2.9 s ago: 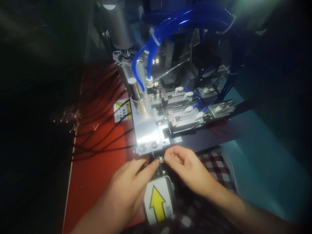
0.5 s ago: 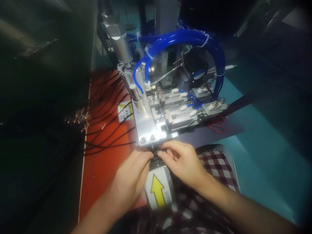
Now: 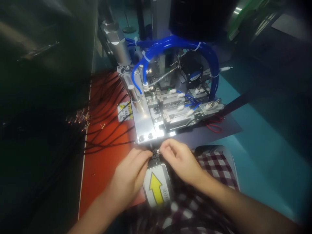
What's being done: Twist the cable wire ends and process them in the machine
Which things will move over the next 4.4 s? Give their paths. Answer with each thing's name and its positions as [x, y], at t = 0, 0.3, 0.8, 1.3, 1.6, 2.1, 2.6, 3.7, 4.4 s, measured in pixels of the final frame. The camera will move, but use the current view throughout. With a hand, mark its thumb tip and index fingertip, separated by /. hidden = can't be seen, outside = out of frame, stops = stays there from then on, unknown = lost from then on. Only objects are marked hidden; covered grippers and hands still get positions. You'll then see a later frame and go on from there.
left hand: [146, 160]/[154, 158] [145, 160]/[154, 156] [146, 161]/[154, 157] [143, 163]/[153, 158] [142, 162]/[151, 156] [143, 162]/[152, 157] [141, 163]/[151, 156] [141, 164]/[152, 156] [128, 167]/[145, 159]

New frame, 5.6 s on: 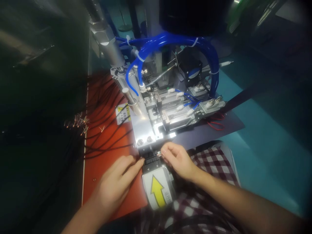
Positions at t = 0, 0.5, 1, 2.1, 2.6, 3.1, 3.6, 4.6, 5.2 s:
black cable with stripped wire ends: [146, 159] [146, 159] [144, 159] [142, 160] [142, 160] [141, 162] [130, 168] [120, 176] [119, 177]
left hand: [128, 170]/[143, 162] [129, 171]/[143, 162] [126, 173]/[138, 162] [126, 174]/[141, 164] [120, 176]/[137, 163] [119, 175]/[138, 165] [106, 187]/[129, 168] [95, 192]/[113, 178] [96, 190]/[112, 177]
right hand: [161, 148]/[167, 159] [163, 149]/[167, 159] [163, 150]/[167, 159] [158, 156]/[160, 153] [166, 152]/[164, 156] [159, 152]/[164, 163] [161, 156]/[163, 161] [163, 150]/[165, 158] [162, 152]/[166, 162]

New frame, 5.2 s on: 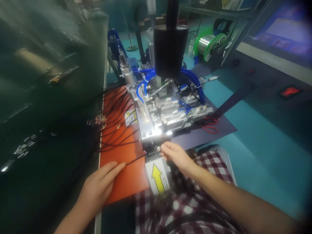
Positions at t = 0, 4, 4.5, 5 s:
black cable with stripped wire ends: [128, 163] [100, 174] stops
bundle of black cables: [11, 166] outside [5, 179] [5, 179]
left hand: [109, 175]/[121, 166] outside [83, 150]/[78, 143] [101, 212]/[109, 204]

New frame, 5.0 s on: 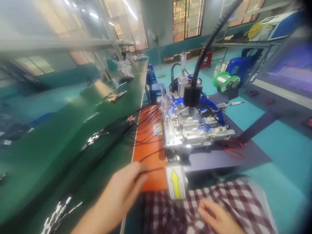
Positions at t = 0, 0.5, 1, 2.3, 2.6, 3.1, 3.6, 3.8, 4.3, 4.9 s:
black cable with stripped wire ends: [145, 172] [140, 190] [145, 178] [144, 173] [143, 174] [142, 174] [143, 174] [142, 175] [142, 174] [143, 171]
left hand: [144, 177]/[146, 177] [176, 193]/[185, 187] [175, 170]/[178, 171] [179, 170]/[179, 173] [176, 165]/[175, 171] [174, 163]/[173, 171] [175, 162]/[174, 169] [175, 163]/[175, 171] [175, 162]/[174, 169] [176, 159]/[174, 165]
right hand: [198, 209]/[204, 220] [190, 191]/[189, 194] [180, 167]/[183, 174] [180, 162]/[180, 166] [180, 159]/[180, 162] [176, 162]/[177, 166] [176, 162]/[176, 166] [176, 163]/[177, 166] [178, 159]/[177, 162] [179, 155]/[179, 161]

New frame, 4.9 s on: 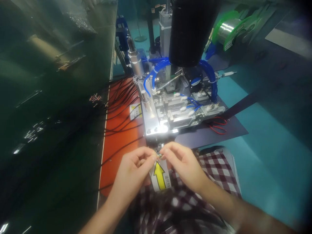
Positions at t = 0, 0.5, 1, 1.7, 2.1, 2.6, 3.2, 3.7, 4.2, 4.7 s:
black cable with stripped wire ends: [106, 187] [110, 179] [111, 179] [111, 182] [109, 190] [110, 180] [118, 171] [120, 171] stops
left hand: [158, 155]/[157, 162] [161, 152]/[160, 159] [161, 151]/[160, 157] [160, 151]/[157, 158] [157, 154]/[155, 159] [161, 148]/[160, 154] [166, 146]/[166, 151] [166, 147]/[165, 152] [164, 147]/[164, 151] [161, 148]/[163, 147]
right hand: [163, 149]/[162, 157] [164, 144]/[166, 154] [162, 152]/[163, 154] [161, 151]/[162, 154] [160, 155]/[161, 159] [163, 146]/[162, 150] [168, 140]/[167, 148] [167, 144]/[169, 152] [166, 143]/[169, 151] [166, 142]/[169, 149]

